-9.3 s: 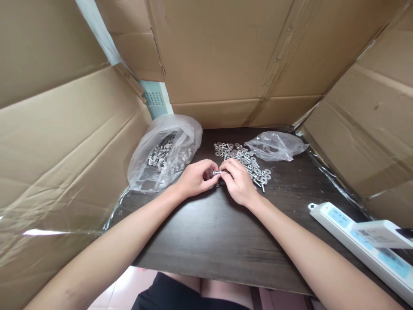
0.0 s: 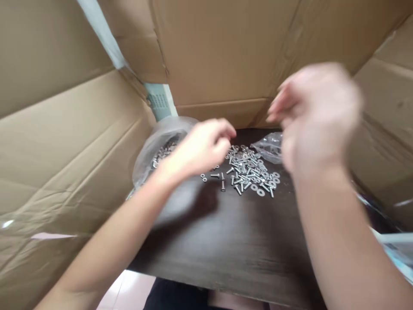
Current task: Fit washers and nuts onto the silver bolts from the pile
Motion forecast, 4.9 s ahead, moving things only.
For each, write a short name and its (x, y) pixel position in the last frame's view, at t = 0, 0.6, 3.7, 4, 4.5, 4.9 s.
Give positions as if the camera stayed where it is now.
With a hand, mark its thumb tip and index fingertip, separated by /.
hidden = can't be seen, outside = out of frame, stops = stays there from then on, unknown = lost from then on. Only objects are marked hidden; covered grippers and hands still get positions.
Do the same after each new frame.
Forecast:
silver bolt: (215, 176) hidden hidden hidden (220, 166) (220, 166)
left hand: (217, 139)/(230, 135) (215, 168)/(216, 167) (223, 158)/(229, 150) (214, 168)/(215, 166) (221, 167)/(222, 164) (223, 168)/(221, 165)

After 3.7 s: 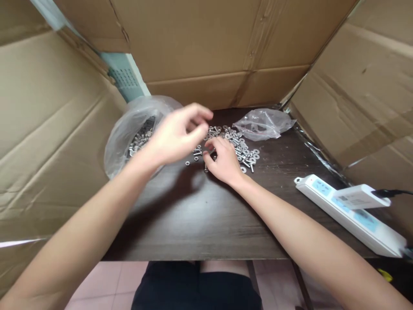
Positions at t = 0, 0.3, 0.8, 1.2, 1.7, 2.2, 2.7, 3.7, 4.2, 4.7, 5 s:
left hand: (202, 137)/(207, 128) (195, 150)/(197, 148) (201, 148)/(202, 145) (203, 149)/(202, 146) (202, 153)/(201, 149) (203, 153)/(202, 149) (202, 152)/(202, 149) (202, 153)/(201, 149) (202, 153)/(202, 149) (202, 153)/(202, 149) (201, 151)/(199, 147)

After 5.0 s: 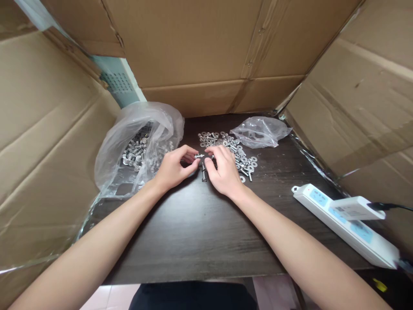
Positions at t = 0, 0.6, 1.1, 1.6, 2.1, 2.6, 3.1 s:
right hand: (207, 159)/(204, 155) (214, 157)/(212, 151) (205, 159)/(202, 159) stops

